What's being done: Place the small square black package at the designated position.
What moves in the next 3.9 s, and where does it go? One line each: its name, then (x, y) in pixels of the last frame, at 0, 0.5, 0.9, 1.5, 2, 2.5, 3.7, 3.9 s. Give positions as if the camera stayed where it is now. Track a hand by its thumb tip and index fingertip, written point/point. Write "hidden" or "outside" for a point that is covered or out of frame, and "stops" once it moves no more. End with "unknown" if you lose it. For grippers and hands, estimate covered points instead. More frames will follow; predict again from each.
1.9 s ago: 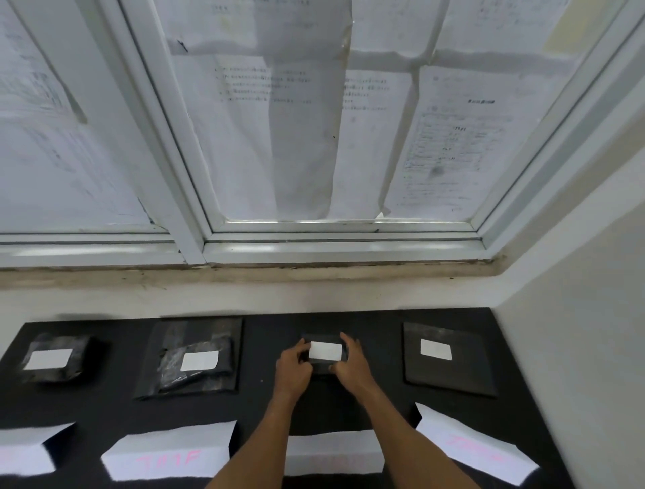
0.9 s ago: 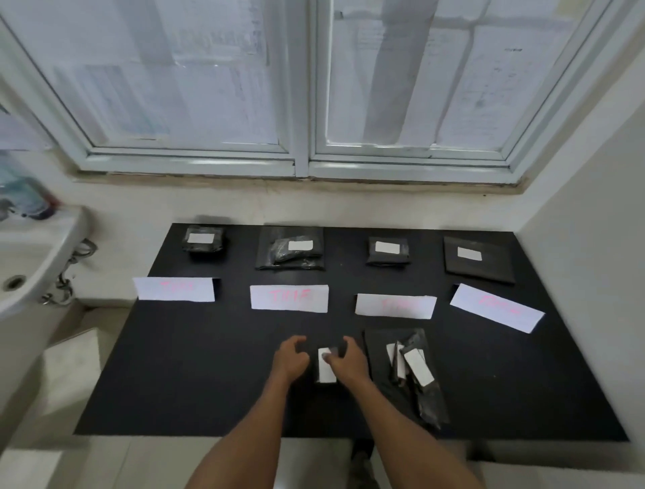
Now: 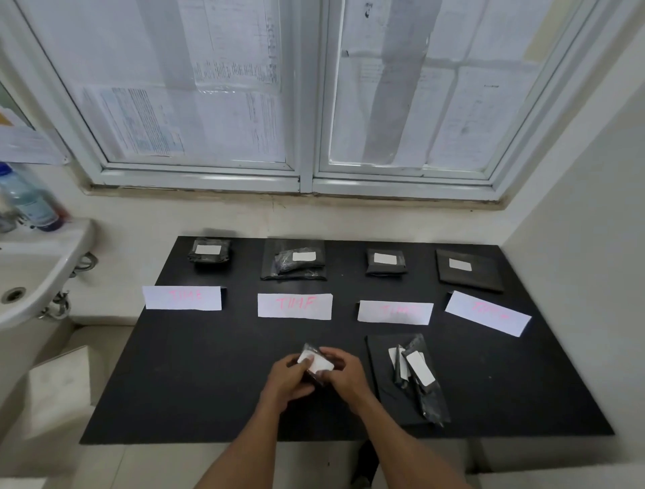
small boxy black package: (315, 363) (307, 330) (299, 320) (293, 290) (300, 249) (302, 254) (300, 248) (300, 248)
left hand: (313, 360)/(308, 358) (291, 319)/(293, 323) (279, 326)/(291, 307) (276, 288)/(287, 279) (286, 241)/(286, 236) (290, 246)/(290, 240) (337, 313)/(328, 302) (364, 353)/(358, 340)
right hand: (320, 376)/(319, 351) (314, 337)/(314, 321) (307, 323)/(309, 308) (306, 285)/(310, 275) (310, 244)/(312, 240) (316, 246)/(315, 247) (383, 307)/(382, 310) (413, 347)/(410, 348)

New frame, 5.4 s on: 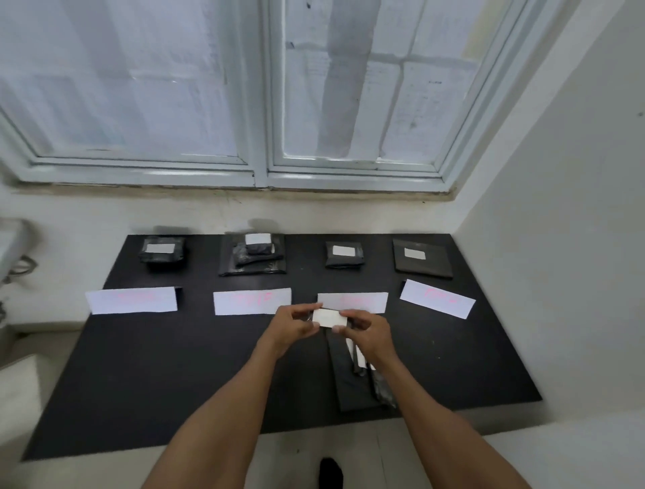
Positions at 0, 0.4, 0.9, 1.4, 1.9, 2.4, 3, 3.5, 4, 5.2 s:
small boxy black package: (259, 243) (259, 243) (259, 243) (259, 243) (259, 243) (259, 243) (259, 243) (259, 243) (256, 242) (292, 231)
small flat black package: (330, 318) (263, 313) (229, 281) (225, 232) (208, 192) (188, 191) (183, 199) (163, 225) (199, 245) (227, 247)
left hand: (317, 330)/(323, 310) (243, 331)/(255, 305) (211, 296)/(217, 274) (211, 240)/(215, 224) (195, 201)/(197, 185) (173, 202)/(174, 185) (166, 209)/(170, 192) (144, 232)/(149, 215) (179, 246)/(187, 234) (214, 248)/(217, 237)
right hand: (337, 334)/(342, 317) (274, 331)/(276, 306) (237, 294)/(239, 272) (237, 239)/(237, 225) (220, 195)/(221, 184) (198, 194)/(199, 180) (192, 202)/(193, 188) (176, 231)/(176, 217) (246, 248)/(259, 224) (288, 239)/(298, 226)

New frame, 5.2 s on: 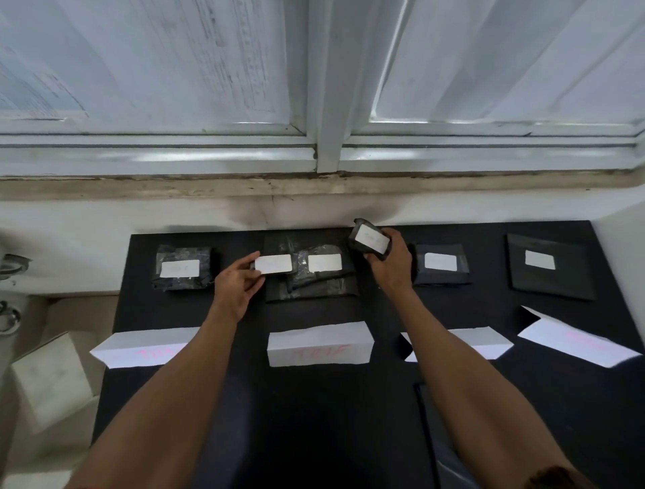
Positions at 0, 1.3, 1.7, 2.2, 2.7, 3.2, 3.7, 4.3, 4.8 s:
small boxy black package: (370, 239) (323, 257) stops
small flat black package: (274, 264) (261, 253) (275, 262) (285, 247) stops
crinkled black plastic package: (319, 266) (327, 283) (356, 287) (364, 287) (197, 264) (176, 267) (190, 268) (182, 271) (182, 271)
long narrow black package: (491, 436) (491, 436) (491, 436) (491, 436) (491, 436) (491, 436) (491, 436) (491, 436) (500, 446)
left hand: (259, 278)/(261, 255) (247, 265)/(246, 246) (260, 273)/(261, 255) (273, 259)/(255, 232) (134, 273)/(144, 252) (134, 279)/(142, 269) (159, 273)/(141, 256) (379, 354)/(368, 319) (483, 432)/(475, 398)
right hand: (367, 257)/(381, 234) (339, 289)/(321, 225) (369, 300)/(357, 242) (376, 300)/(370, 258) (193, 286)/(198, 250) (167, 288)/(171, 250) (182, 291)/(202, 249) (421, 370)/(432, 345) outside/(511, 433)

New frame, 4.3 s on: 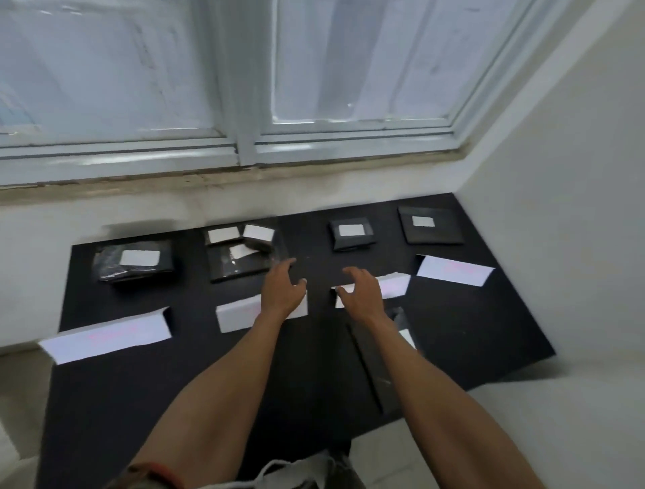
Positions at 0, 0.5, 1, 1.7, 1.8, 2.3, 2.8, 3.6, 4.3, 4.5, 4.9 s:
long narrow black package: (405, 338) (423, 347) (426, 332) (219, 266) (176, 267) (101, 249) (108, 250) stops
tiny slim labeled package: (392, 349) (392, 349) (392, 349) hidden hidden hidden hidden hidden (393, 345) (387, 342) (391, 304)
left hand: (305, 282)/(294, 261) (393, 331)/(386, 312) (401, 333)/(389, 308) (199, 273)/(179, 258) (157, 275)/(133, 263) (76, 254)/(68, 257) (82, 254)/(82, 258) (165, 249)/(132, 234) (394, 333)/(387, 329) (394, 340)/(385, 331) (393, 301)/(394, 292)
right hand: (339, 290)/(344, 273) (414, 376)/(418, 335) (429, 349)/(423, 330) (246, 274)/(244, 253) (204, 275)/(206, 253) (130, 253)/(136, 234) (134, 255)/(139, 230) (213, 248)/(220, 223) (399, 364)/(409, 348) (397, 365)/(399, 349) (405, 321)/(403, 307)

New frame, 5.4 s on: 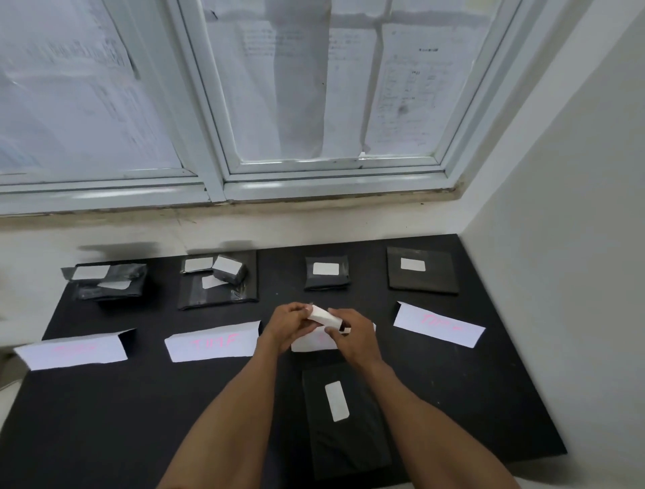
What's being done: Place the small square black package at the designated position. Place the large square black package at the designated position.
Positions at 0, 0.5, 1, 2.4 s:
tiny slim labeled package: (326, 318) (322, 277) (326, 267) (326, 267)
large flat square black package: (345, 415) (345, 415) (345, 415) (378, 380)
left hand: (311, 312)/(316, 310) (307, 277)/(309, 275) (307, 275)/(304, 271) (368, 389)/(366, 388)
right hand: (327, 330)/(330, 311) (333, 280)/(334, 271) (347, 279)/(348, 267) (412, 368)/(414, 357)

